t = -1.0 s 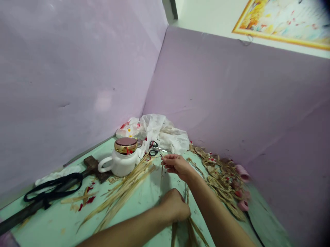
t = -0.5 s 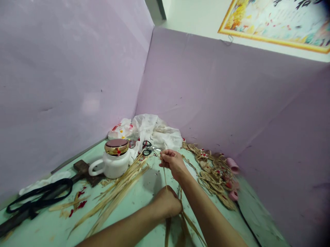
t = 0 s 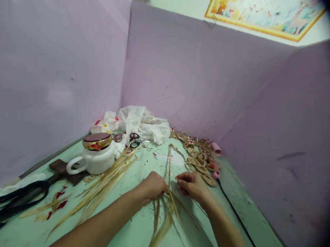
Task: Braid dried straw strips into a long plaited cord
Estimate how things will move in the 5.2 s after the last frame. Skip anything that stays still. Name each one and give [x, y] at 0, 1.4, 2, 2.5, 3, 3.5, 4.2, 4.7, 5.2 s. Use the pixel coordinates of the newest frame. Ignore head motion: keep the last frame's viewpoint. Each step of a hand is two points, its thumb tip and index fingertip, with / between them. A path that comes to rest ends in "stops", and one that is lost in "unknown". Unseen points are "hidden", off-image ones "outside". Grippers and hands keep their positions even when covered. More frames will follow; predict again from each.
right hand: [177, 181]/[176, 179] [174, 188]/[177, 190] [173, 192]/[176, 193] [173, 192]/[175, 197] [172, 195]/[173, 195] [174, 193]/[175, 195] [175, 197]/[173, 199] [176, 203]/[176, 208] [185, 201]/[187, 205]

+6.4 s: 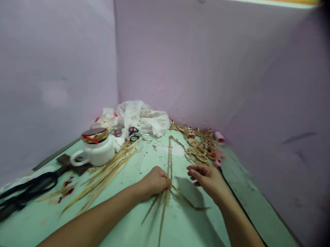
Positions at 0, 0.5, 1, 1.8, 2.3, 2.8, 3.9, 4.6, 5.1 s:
dried straw strip: hidden hidden [126, 158] [191, 209] hidden hidden hidden hidden hidden
right hand: [189, 170]/[187, 169] [135, 156]/[137, 156] [136, 144]/[136, 143] [176, 185]/[179, 186] [175, 187]/[173, 182] [174, 183]/[173, 185] [170, 185]/[168, 186] [173, 188]/[174, 189] [174, 188]/[174, 187]

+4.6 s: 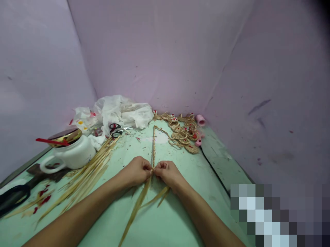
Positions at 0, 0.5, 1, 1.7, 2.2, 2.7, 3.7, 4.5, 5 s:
braided straw cord: [154, 154] [153, 153] [153, 153] [156, 149] [159, 149] [157, 149] [153, 152] [152, 152] [156, 150]
left hand: [149, 175]/[149, 179] [154, 182]/[151, 187] [155, 168]/[154, 174] [156, 169]/[150, 174] unknown
right hand: [156, 174]/[156, 175] [155, 174]/[156, 173] [154, 172]/[155, 174] [158, 171]/[153, 171] [158, 171]/[159, 169] [155, 170]/[156, 169] stops

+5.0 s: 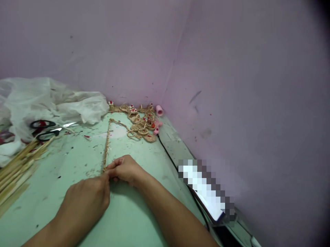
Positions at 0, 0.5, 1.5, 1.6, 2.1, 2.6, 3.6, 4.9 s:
left hand: [107, 183]/[107, 184] [107, 165]/[106, 173] [100, 183]/[104, 184] [100, 184]/[104, 183] [95, 193]/[90, 202] [90, 198]/[90, 204] [92, 199]/[91, 205] unknown
right hand: [105, 175]/[106, 172] [105, 174]/[107, 169] [109, 178]/[106, 175] [109, 177]/[107, 173] [110, 177]/[108, 173] [109, 178]/[107, 173] [109, 177]/[107, 173] [104, 183]/[104, 185]

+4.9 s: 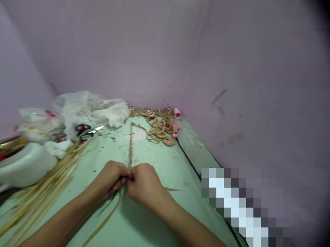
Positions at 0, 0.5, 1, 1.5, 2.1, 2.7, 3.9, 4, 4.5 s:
braided straw cord: [131, 150] [125, 152] [125, 153] [123, 154] [124, 153] [127, 151] [123, 154] stops
right hand: [128, 181]/[128, 183] [131, 166]/[130, 170] [129, 177]/[131, 176] [126, 177]/[128, 178] [125, 177]/[127, 177] [125, 188]/[125, 190] [124, 178]/[128, 179] [124, 178]/[127, 179] [124, 181]/[125, 179]

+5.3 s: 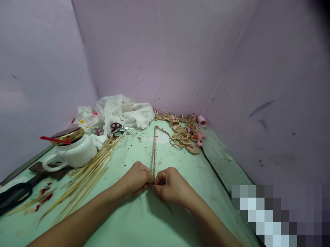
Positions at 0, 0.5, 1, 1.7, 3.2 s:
left hand: [151, 181]/[150, 184] [152, 182]/[147, 181] [151, 183]/[151, 184] [153, 192]/[152, 198] [153, 179]/[149, 184]
right hand: [158, 190]/[157, 193] [159, 196]/[160, 199] [153, 181]/[154, 184] [155, 182]/[155, 180] [158, 191]/[156, 195]

